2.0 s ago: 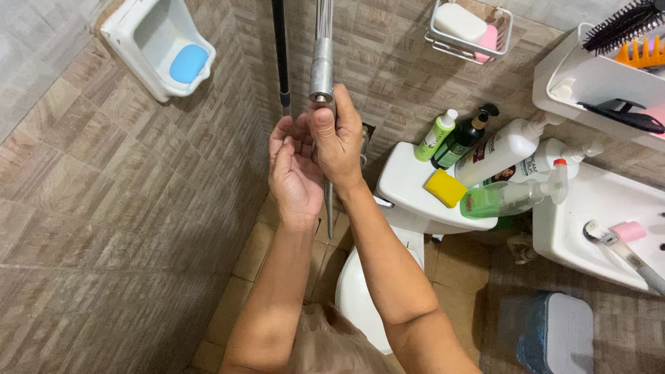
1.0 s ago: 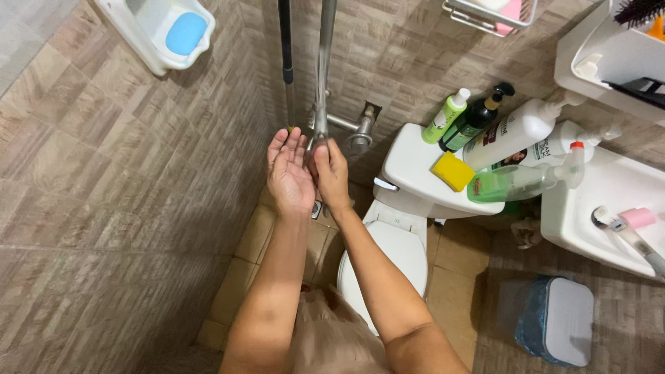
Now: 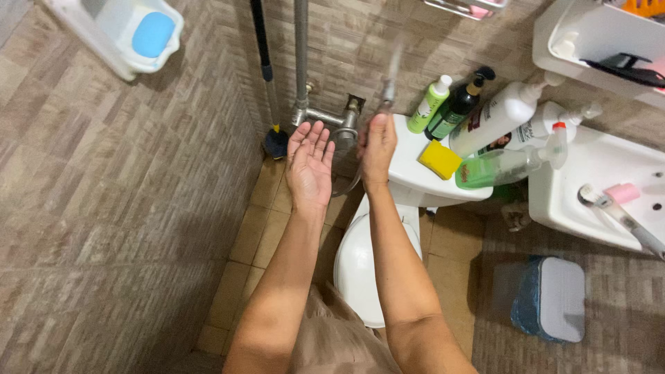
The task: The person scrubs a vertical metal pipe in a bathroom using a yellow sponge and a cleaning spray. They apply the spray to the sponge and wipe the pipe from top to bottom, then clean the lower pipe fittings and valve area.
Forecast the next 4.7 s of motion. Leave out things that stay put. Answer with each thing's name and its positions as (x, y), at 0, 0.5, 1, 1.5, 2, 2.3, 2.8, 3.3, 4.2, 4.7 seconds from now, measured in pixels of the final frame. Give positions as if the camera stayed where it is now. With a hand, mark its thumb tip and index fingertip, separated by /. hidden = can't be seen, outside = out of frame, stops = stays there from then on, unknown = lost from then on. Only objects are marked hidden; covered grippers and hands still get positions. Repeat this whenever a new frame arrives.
metal handheld bidet sprayer: (382, 112) (273, 87) (245, 82) (266, 163) (248, 183) (284, 179) (339, 178) (305, 167) (343, 84) (380, 81)
left hand: (305, 141)/(307, 126) (236, 127)/(233, 110) (221, 129)/(215, 111) (225, 166)/(220, 151) (209, 182)/(205, 169) (237, 174)/(234, 161) (291, 169)/(291, 158) (269, 165)/(268, 152) (285, 135)/(287, 118) (309, 129)/(310, 114)
right hand: (382, 115)/(369, 125) (274, 91)/(270, 107) (244, 87)/(238, 100) (264, 166)/(264, 176) (249, 187)/(250, 194) (283, 182)/(284, 191) (339, 178)/(333, 191) (305, 170)/(300, 175) (347, 105)/(326, 96) (381, 97)/(369, 88)

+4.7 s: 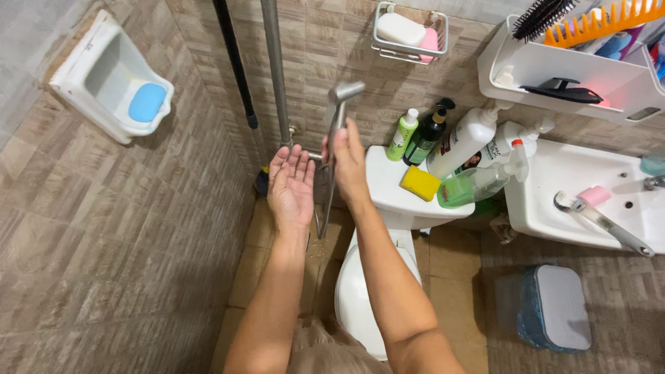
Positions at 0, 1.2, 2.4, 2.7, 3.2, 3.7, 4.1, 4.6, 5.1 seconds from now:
metal handheld bidet sprayer: (338, 116) (426, 198) (347, 201) (325, 200) (322, 198) (310, 207) (306, 211) (298, 207) (313, 197)
yellow and green sponge: (420, 183) (420, 183) (331, 177) (302, 177) (299, 180) (296, 181) (287, 176) (289, 187) (304, 178)
left hand: (285, 165)/(284, 152) (413, 185)/(416, 179) (316, 171)/(332, 173) (294, 173)/(298, 169) (290, 173)/(293, 170) (295, 170)/(287, 170) (296, 175)/(279, 164) (271, 163)/(289, 171) (289, 160)/(294, 160)
right hand: (339, 129)/(330, 123) (420, 198)/(416, 203) (351, 198)/(339, 205) (328, 197)/(318, 207) (325, 195)/(315, 205) (314, 206)/(306, 218) (310, 209)/(300, 219) (301, 206)/(294, 217) (318, 194)/(311, 202)

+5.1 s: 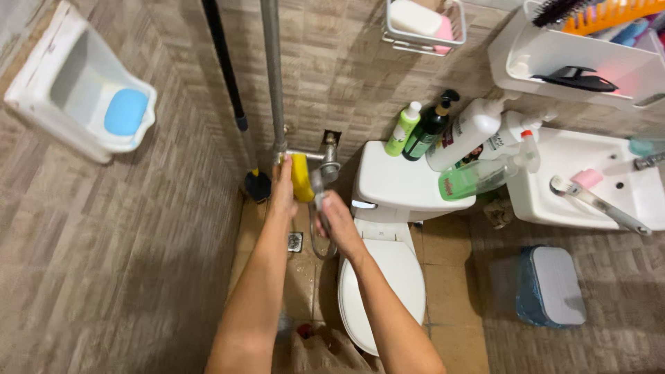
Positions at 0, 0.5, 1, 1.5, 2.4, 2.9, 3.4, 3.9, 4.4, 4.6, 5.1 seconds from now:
metal handheld bidet sprayer: (319, 199) (420, 59) (403, 41) (405, 49) stops
yellow and green sponge: (301, 177) (304, 173) (338, 169) (367, 155) (401, 166) (348, 170) (301, 175) (293, 176) (287, 188) (294, 185) (298, 185)
clear spray bottle of green cleaner: (479, 176) (479, 176) (479, 176) (479, 176) (488, 183) (388, 205) (336, 233) (331, 236) (333, 237) (331, 237) (331, 230)
left hand: (285, 159)/(289, 157) (298, 169)/(293, 159) (335, 163)/(325, 153) (367, 150)/(358, 139) (400, 162)/(391, 151) (353, 178)/(331, 155) (304, 189)/(282, 164) (297, 191)/(273, 168) (281, 179)/(289, 176) (281, 183)/(295, 178) (283, 183)/(295, 177)
right hand: (325, 197)/(316, 205) (405, 75)/(418, 71) (389, 52)/(409, 44) (403, 83)/(423, 69) (497, 164)/(518, 154) (384, 191)/(386, 180) (319, 213)/(322, 199) (311, 215)/(314, 202) (313, 212)/(318, 201) (311, 215)/(311, 195) (315, 204)/(320, 195)

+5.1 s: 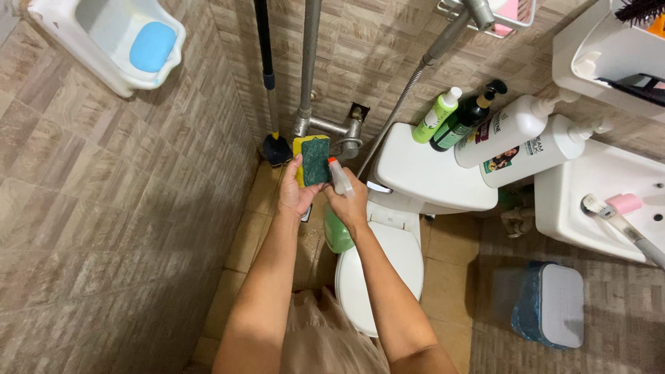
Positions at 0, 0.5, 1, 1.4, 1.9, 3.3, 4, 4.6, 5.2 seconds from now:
yellow and green sponge: (313, 160) (312, 156) (310, 157) (310, 161) (269, 158) (277, 167) (275, 170) (259, 169) (285, 166)
clear spray bottle of green cleaner: (339, 212) (333, 220) (340, 217) (334, 224) (334, 116) (362, 77) (348, 128) (266, 52) (329, 160)
left hand: (297, 156)/(310, 151) (297, 152)/(315, 148) (296, 153)/(312, 148) (299, 157)/(313, 153) (254, 158)/(266, 148) (262, 164)/(275, 155) (261, 168)/(272, 160) (243, 167)/(253, 158) (275, 162)/(281, 156)
right hand: (327, 184)/(333, 174) (313, 197)/(321, 187) (327, 190)/(331, 180) (317, 196)/(326, 189) (323, 65)/(346, 26) (374, 20)/outside (353, 76)/(376, 47) outside (321, 124)/(336, 116)

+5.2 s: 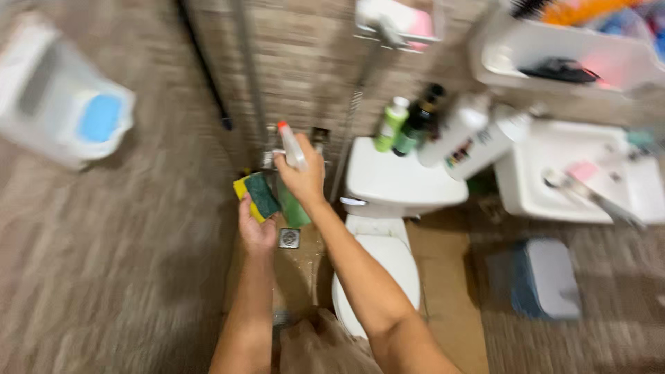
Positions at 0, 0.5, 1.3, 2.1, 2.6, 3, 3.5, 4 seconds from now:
yellow and green sponge: (257, 196) (333, 189) (332, 181) (297, 173) (291, 143) (245, 15) outside outside
clear spray bottle of green cleaner: (292, 185) (425, 192) (425, 150) stops
left hand: (245, 195)/(251, 188) (321, 185)/(329, 178) (318, 177)/(333, 175) (275, 174)/(287, 166) (267, 143)/(262, 142) (251, 134)/(245, 123) (236, 106)/(231, 93) (226, 88)/(224, 78)
right hand: (275, 154)/(288, 143) (432, 165)/(441, 164) (433, 125)/(457, 118) (312, 169)/(302, 165) (293, 123)/(288, 123) (220, 16)/outside outside outside

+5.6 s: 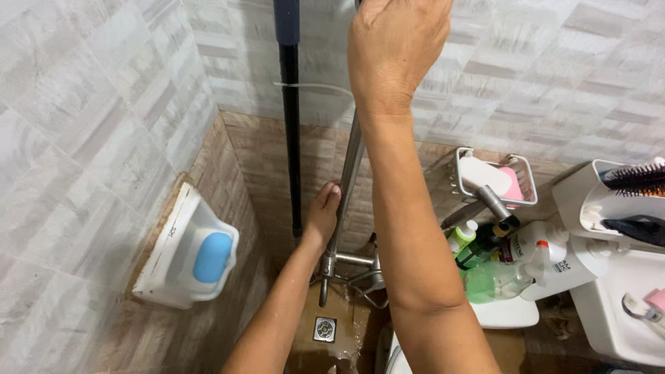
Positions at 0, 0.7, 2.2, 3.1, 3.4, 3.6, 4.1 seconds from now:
yellow and green sponge: hidden (390, 25) (384, 75) (382, 37) (395, 67) (380, 60) (371, 54)
left hand: (338, 186)/(345, 186) (336, 187)/(346, 188) (348, 125)/(348, 84) (363, 69)/(330, 15) (378, 66)/(352, 33) (361, 72)/(344, 51) (327, 125)/(317, 101)

